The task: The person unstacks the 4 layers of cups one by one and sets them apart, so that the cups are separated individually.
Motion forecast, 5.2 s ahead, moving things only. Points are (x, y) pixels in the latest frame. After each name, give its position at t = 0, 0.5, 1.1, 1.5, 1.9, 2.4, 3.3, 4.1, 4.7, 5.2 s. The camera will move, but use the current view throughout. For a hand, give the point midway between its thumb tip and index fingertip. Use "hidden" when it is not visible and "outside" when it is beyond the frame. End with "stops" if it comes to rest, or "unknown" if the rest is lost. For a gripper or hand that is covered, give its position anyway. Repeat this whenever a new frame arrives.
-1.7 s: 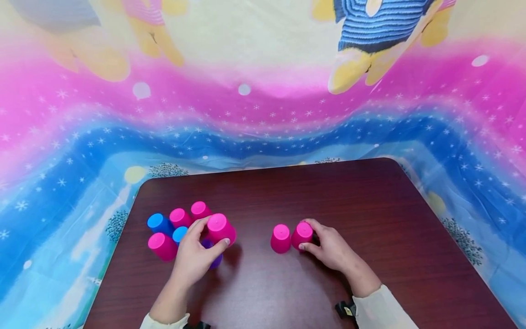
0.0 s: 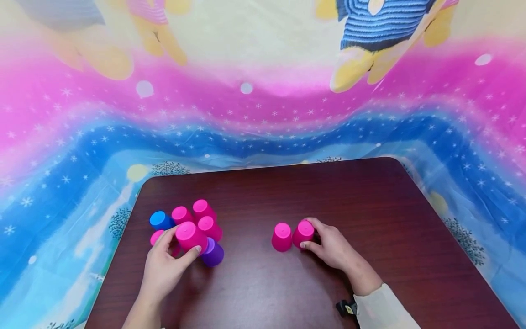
pink plastic cup: (191, 237) (186, 238) (181, 243) (179, 245) (179, 249) (183, 254) (188, 257) stops
left hand: (194, 234) (190, 236) (185, 241) (182, 243) (182, 245) (186, 251) (191, 255) (189, 255) (195, 243) (244, 239)

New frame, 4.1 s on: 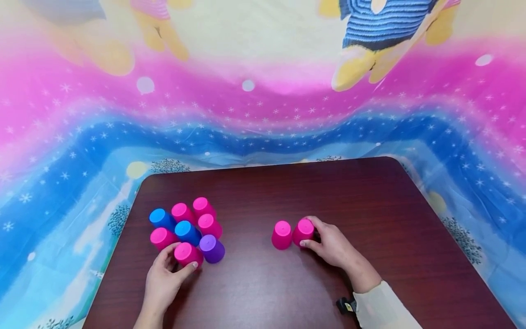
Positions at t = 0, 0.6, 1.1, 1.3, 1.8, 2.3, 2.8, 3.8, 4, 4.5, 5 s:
pink plastic cup: (282, 235) (282, 235) (282, 235) (282, 235) (282, 235) (282, 234) (282, 234) (276, 238) (272, 238) (256, 237) (228, 237)
left hand: (189, 253) (196, 241) (244, 237) (259, 235) (279, 229) (284, 231) (286, 233) (280, 237) (277, 237) (258, 236) (227, 235)

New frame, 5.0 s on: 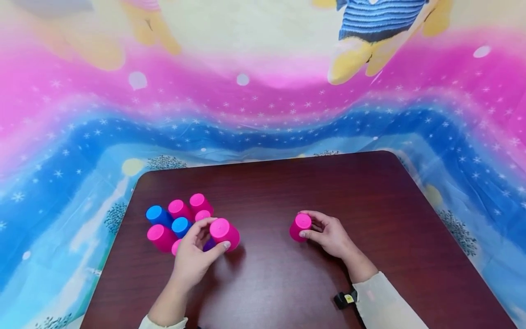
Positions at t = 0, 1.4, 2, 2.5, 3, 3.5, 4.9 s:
pink plastic cup: (224, 234) (157, 252) (149, 253) (154, 255) (159, 256) stops
pink plastic cup: (301, 228) (301, 228) (301, 228) (301, 228) (301, 228) (300, 227) (267, 228)
left hand: (224, 232) (154, 248) (146, 249) (152, 251) (157, 251) stops
right hand: (303, 224) (304, 224) (303, 224) (302, 224) (302, 224) (302, 224) (267, 227)

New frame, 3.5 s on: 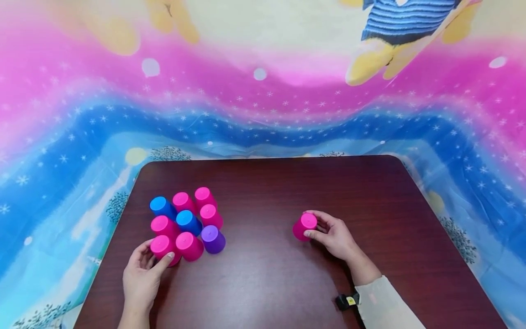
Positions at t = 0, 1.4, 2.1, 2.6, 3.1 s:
pink plastic cup: (305, 227) (273, 227) (237, 244) (219, 257) (218, 260)
right hand: (309, 224) (275, 225) (236, 245) (218, 257) (217, 262)

